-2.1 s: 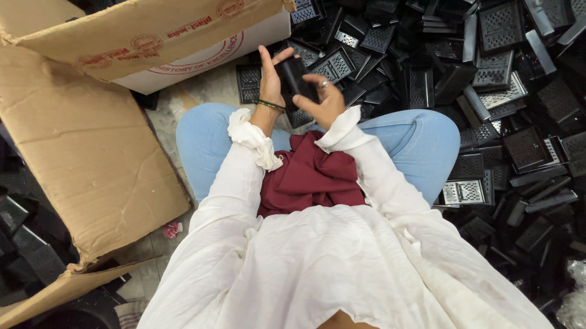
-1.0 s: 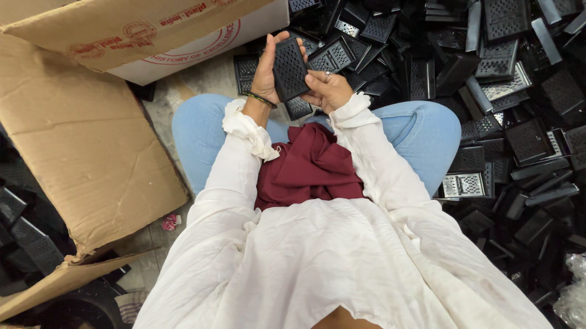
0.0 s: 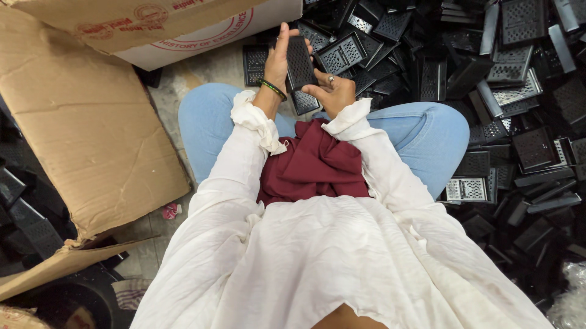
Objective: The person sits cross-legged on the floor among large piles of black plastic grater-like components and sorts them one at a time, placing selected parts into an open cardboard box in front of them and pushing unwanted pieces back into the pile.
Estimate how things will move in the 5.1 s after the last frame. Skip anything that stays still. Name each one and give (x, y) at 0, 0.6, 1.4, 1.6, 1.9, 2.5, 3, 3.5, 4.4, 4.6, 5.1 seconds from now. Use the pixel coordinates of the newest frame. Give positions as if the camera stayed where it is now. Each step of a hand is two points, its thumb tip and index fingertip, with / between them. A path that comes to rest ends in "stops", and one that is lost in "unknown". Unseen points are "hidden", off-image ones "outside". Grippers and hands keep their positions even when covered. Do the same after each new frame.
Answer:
black plastic grater case: (299, 62) (300, 64) (303, 84) (303, 95) (310, 66) (306, 69) (306, 72) (309, 72) (307, 70) (311, 71) (317, 72)
left hand: (281, 25)/(299, 31) (288, 25)/(300, 35) (308, 40)/(318, 60) (308, 42)/(328, 68) (287, 34)/(313, 35) (265, 27)/(308, 38) (276, 30)/(313, 43) (289, 32)/(313, 40) (291, 37)/(302, 27) (318, 64)/(314, 42) (307, 59)/(307, 48)
right hand: (305, 88)/(314, 67) (307, 92)/(313, 75) (320, 107)/(309, 89) (323, 107)/(316, 93) (306, 88)/(321, 63) (301, 86)/(311, 61) (297, 86)/(309, 62) (304, 79)/(314, 59) (309, 69)/(314, 69) (308, 73)/(319, 66) (326, 69)/(341, 56)

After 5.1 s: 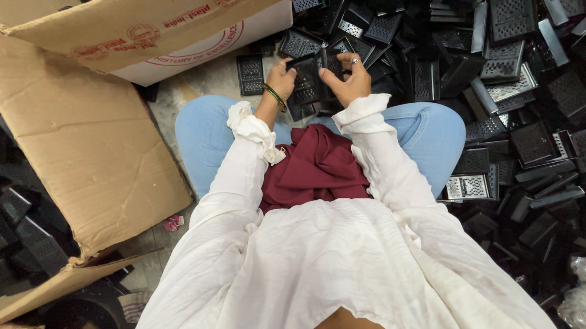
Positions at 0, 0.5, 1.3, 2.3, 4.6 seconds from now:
black perforated grater plate: (301, 110) (301, 110) (301, 110) (301, 110) (288, 90)
left hand: (302, 65)/(302, 54) (308, 67)/(305, 47) (306, 73)/(307, 47) (303, 71)/(306, 56) (213, 16)/outside
right hand: (321, 74)/(336, 61) (310, 83)/(325, 70) (308, 83)/(322, 69) (296, 88)/(312, 69) (291, 109)/(294, 101)

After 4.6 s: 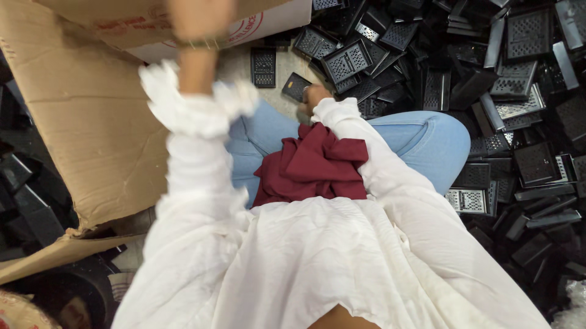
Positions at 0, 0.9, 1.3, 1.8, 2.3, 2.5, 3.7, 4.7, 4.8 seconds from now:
black perforated grater plate: (297, 88) (324, 65) (320, 64) (315, 72) (309, 68) (310, 70) (316, 49) hidden hidden
black grater tray with metal insert: (346, 61) (298, 64) (290, 67) (290, 66) (296, 70) (298, 70) (313, 51) hidden hidden
left hand: (231, 6)/outside (297, 59)/(291, 29) (282, 36)/(281, 28) (263, 31)/(290, 24) (269, 36)/(303, 33) (271, 37)/(304, 34) (320, 57)/(318, 45) (267, 35)/(266, 33) (262, 33)/(257, 34)
right hand: (298, 107)/(302, 100) (334, 71)/(335, 53) (323, 67)/(320, 57) (308, 88)/(321, 59) (303, 84)/(313, 60) (303, 87)/(313, 62) (336, 68)/(333, 58) unknown

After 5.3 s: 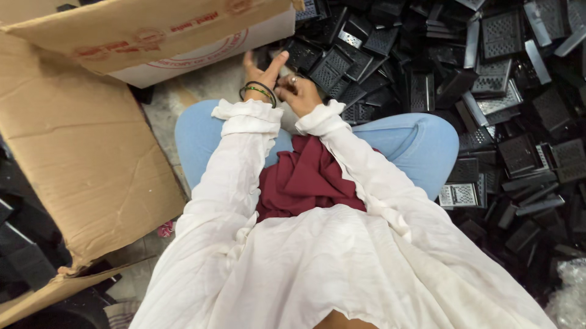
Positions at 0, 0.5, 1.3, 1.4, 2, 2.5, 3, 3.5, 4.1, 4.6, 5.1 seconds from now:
black grater tray: (268, 62) (282, 83) (289, 94) (288, 92) (297, 99) (283, 76) (289, 73) (287, 73) (291, 74) (278, 77) hidden
black perforated grater plate: hidden hidden (358, 62) (357, 59) (323, 72) (300, 63) (298, 73) (294, 69) (300, 69) (289, 65) hidden
left hand: (283, 47)/(248, 44) (281, 45)/(275, 39) (293, 54)/(291, 53) (293, 59)/(291, 55) (312, 65)/(311, 68) (248, 39)/(288, 35) (289, 50)/(294, 36) (255, 47)/(294, 39) (277, 46)/(296, 37) (282, 39)/(288, 16) (231, 21)/(243, 23)
right hand: (273, 87)/(273, 81) (341, 68)/(353, 47) (348, 63)/(381, 49) (345, 61)/(382, 46) (325, 68)/(335, 64) (300, 82)/(307, 61) (288, 94)/(298, 69) (291, 94)/(301, 71) (291, 96)/(301, 73) (310, 72)/(307, 64) (298, 54)/(295, 49)

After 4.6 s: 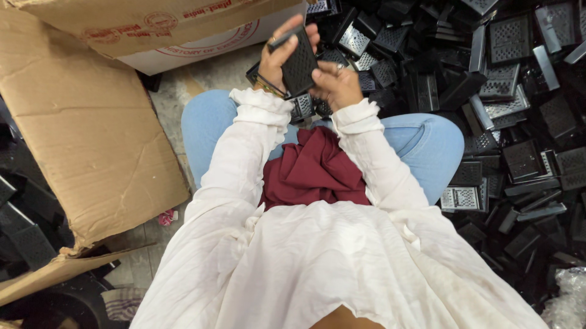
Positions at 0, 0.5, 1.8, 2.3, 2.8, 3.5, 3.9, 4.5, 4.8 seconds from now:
black grater tray: hidden (277, 66) (292, 81) (284, 66) (293, 65) (317, 35) hidden hidden hidden
black perforated grater plate: hidden hidden (314, 66) (299, 63) (298, 65) (319, 33) hidden hidden hidden
black grater tray: hidden hidden hidden hidden hidden hidden (298, 53) (292, 62) (279, 62)
left hand: (291, 34)/(298, 12) (240, 15)/(252, 18) (311, 46)/(313, 54) (254, 29)/(290, 25) (300, 42)/(300, 27) (316, 63)/(315, 47) (280, 27)/(279, 24) (313, 47)/(309, 44) (288, 34)/(276, 17)
right hand: (317, 69)/(314, 61) (306, 51)/(303, 46) (305, 77)/(317, 59) (297, 84)/(307, 66) (296, 83)/(304, 62) (339, 52)/(339, 43) unknown

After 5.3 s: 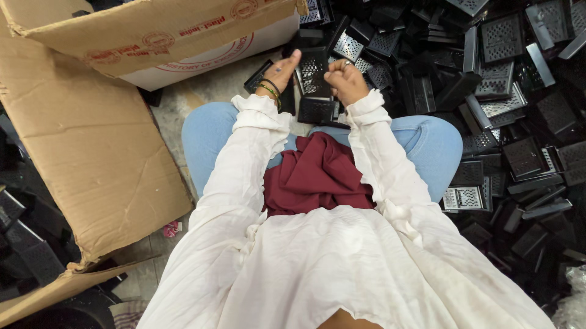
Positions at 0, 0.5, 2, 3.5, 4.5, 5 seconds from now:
black grater with metal insert: hidden hidden (303, 64) (304, 73) (290, 72) (312, 44)
left hand: (303, 50)/(305, 67) (260, 38)/(293, 45) (252, 35)/(262, 39) (303, 57)/(302, 57) (283, 46)/(290, 37) (308, 66)/(311, 59)
right hand: (323, 74)/(325, 68) (298, 86)/(308, 65) unknown

